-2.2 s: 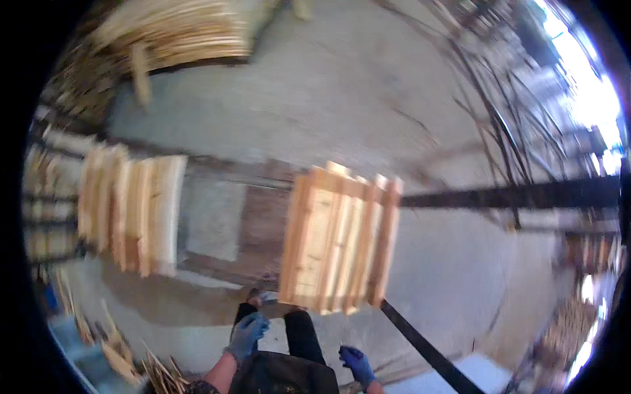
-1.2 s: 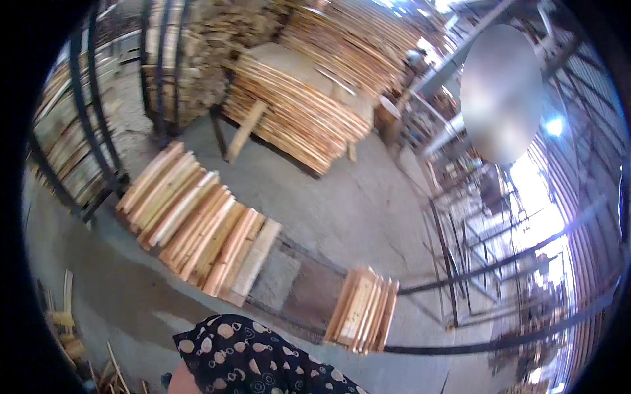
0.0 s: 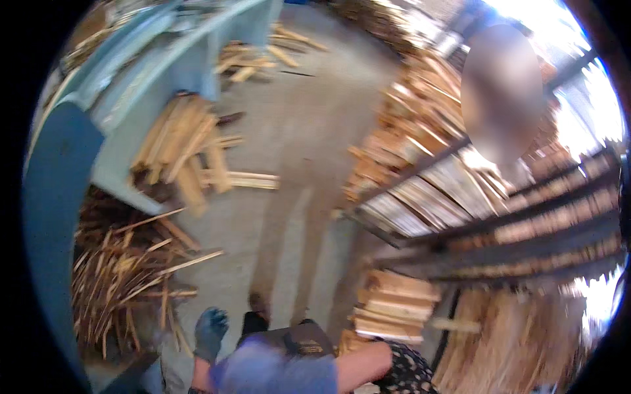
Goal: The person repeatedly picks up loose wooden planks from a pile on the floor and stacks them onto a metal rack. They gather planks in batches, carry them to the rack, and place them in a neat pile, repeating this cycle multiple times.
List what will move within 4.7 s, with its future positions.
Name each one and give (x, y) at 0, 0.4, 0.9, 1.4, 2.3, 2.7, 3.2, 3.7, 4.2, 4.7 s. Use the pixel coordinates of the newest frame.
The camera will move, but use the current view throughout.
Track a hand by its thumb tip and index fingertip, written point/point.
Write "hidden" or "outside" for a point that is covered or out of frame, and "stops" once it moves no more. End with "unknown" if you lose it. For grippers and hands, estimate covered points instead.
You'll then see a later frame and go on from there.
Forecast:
left hand: (209, 312)/(215, 310) (244, 295)/(245, 292) (242, 220)/(246, 218) (246, 150)/(240, 154) (291, 125)/(290, 123) (271, 96)/(271, 94) (264, 116)/(263, 117) (227, 129)/(227, 133) (215, 136)/(210, 135) (227, 149)/(224, 148)
right hand: (245, 362)/(240, 349) (306, 266)/(301, 260) (268, 158)/(265, 159) (276, 91)/(271, 95) (265, 79)/(260, 87) (258, 73)/(256, 79) (211, 90)/(207, 93) (172, 85)/(176, 91) (176, 87)/(177, 91) (208, 108)/(212, 112)

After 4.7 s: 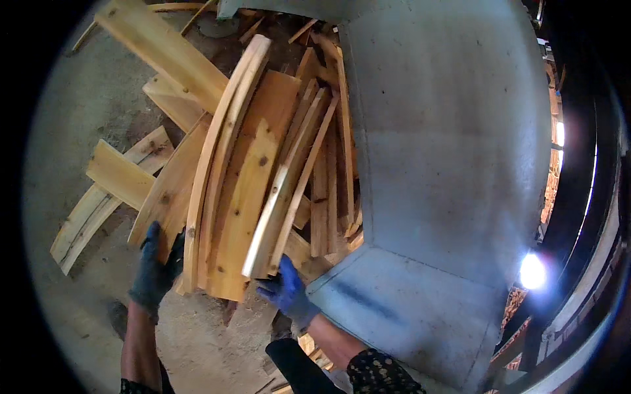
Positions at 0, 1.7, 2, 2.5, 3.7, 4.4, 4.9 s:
large bundle of wooden planks: (256, 172) (223, 168) (224, 173) (222, 168) (238, 184) (178, 199) (167, 252)
left hand: (154, 226)/(172, 222) (187, 235)/(161, 201) (197, 232)/(178, 195) (171, 178)/(150, 157) (204, 225)/(186, 186) (155, 251)/(150, 221) (164, 311)/(156, 287)
right hand: (285, 259)/(271, 257) (313, 214)/(311, 217) (281, 279)/(281, 274) (299, 203)/(307, 187) (297, 170)/(288, 159) (192, 227)/(214, 195) (207, 296)/(214, 272)

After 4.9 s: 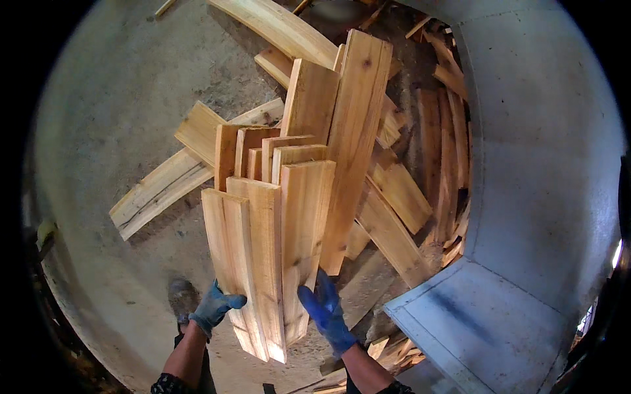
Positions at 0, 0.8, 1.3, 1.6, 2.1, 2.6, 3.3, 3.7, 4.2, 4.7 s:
large bundle of wooden planks: (271, 236) (301, 204) (290, 229) (293, 272) (309, 365) (266, 359) (267, 330) (212, 275) (87, 78) hidden
left hand: (244, 299)/(236, 271) (280, 259)/(263, 232) (261, 291)/(257, 269) (255, 342)/(269, 327) outside (179, 366)/(204, 347) (180, 334)/(227, 327) (96, 336)/(135, 320) unknown
right hand: (300, 290)/(313, 265) (348, 238)/(370, 209) (342, 259)/(329, 251) (341, 303)/(334, 286) outside/(345, 384) (274, 368)/(258, 345) (217, 349)/(207, 317) unknown

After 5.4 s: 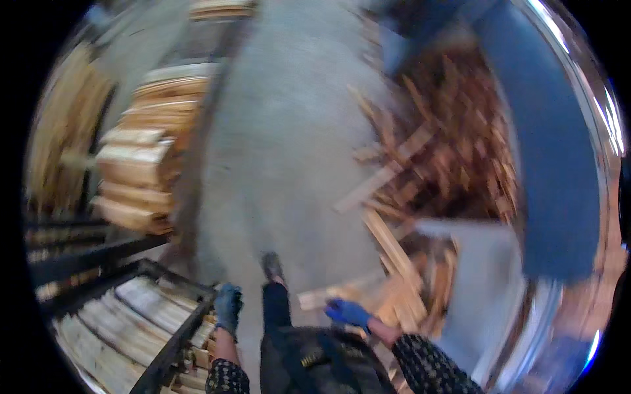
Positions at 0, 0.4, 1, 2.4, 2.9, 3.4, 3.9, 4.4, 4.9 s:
small bundle of wooden planks: (399, 291) (399, 291) (399, 291) (381, 302) (381, 301) (377, 307) (373, 310) (379, 302) (374, 300)
left hand: (238, 297)/(234, 291) (309, 320)/(309, 315) (336, 322)/(332, 318) (355, 325)/(347, 323) (355, 325)/(347, 322) (353, 328)/(347, 324) (354, 328)/(347, 327) (353, 326)/(345, 326) (350, 323)/(345, 325)
right hand: (326, 310)/(328, 302) (376, 354)/(374, 347) (368, 358)/(365, 354) (383, 322)/(380, 319) (404, 298)/(400, 294) (380, 316)/(382, 310) (382, 339)/(386, 331) (389, 319)/(389, 313) (367, 303)/(385, 286)

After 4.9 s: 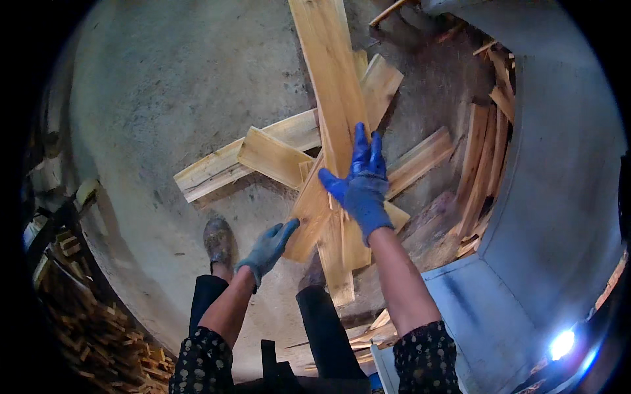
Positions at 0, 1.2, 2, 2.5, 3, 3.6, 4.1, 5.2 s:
small bundle of wooden planks: (335, 163) (336, 184) (337, 180) (338, 187) (336, 289) (290, 328) (293, 361) (62, 239)
left hand: (294, 224)/(292, 226) (310, 218)/(310, 206) (344, 231)/(313, 198) (344, 236)/(308, 202) (345, 346)/(288, 307) (295, 323)/(260, 296) (298, 356)/(264, 308) unknown
right hand: (325, 173)/(364, 125) (373, 206)/(380, 194) (367, 214)/(357, 206) (368, 223)/(359, 216) (373, 353)/(368, 318) (331, 354)/(322, 324) (343, 334)/(308, 325) unknown

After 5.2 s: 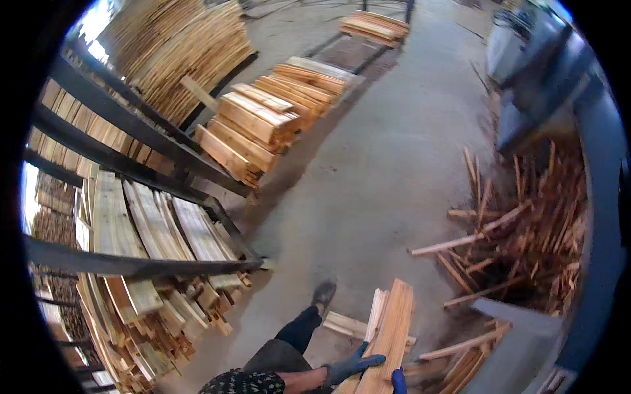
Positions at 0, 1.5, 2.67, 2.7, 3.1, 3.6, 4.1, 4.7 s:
small bundle of wooden planks: (385, 345) hidden hidden hidden hidden (250, 112) stops
pale plank with a dark crack: (360, 330) (360, 330) (387, 348) (391, 348) (383, 353) (361, 331) (354, 316) (319, 217)
pair of brown wooden planks: (418, 366) (418, 366) (409, 376) (409, 375) (392, 382) (370, 335) (361, 315) (323, 206)
left hand: (381, 358)/(373, 348) (357, 349)/(357, 343) (366, 356)/(378, 339) (371, 360)/(380, 341) (379, 364)/(382, 350) (370, 334)/(366, 337) (362, 336)/(349, 330) (317, 243)/(318, 235)
right hand: (388, 345)/(377, 338) (391, 352)/(398, 350) (399, 367)/(407, 386) (400, 367)/(407, 386) (395, 382)/(393, 381) (357, 356)/(373, 345) (343, 342)/(349, 341) (338, 276)/(331, 272)

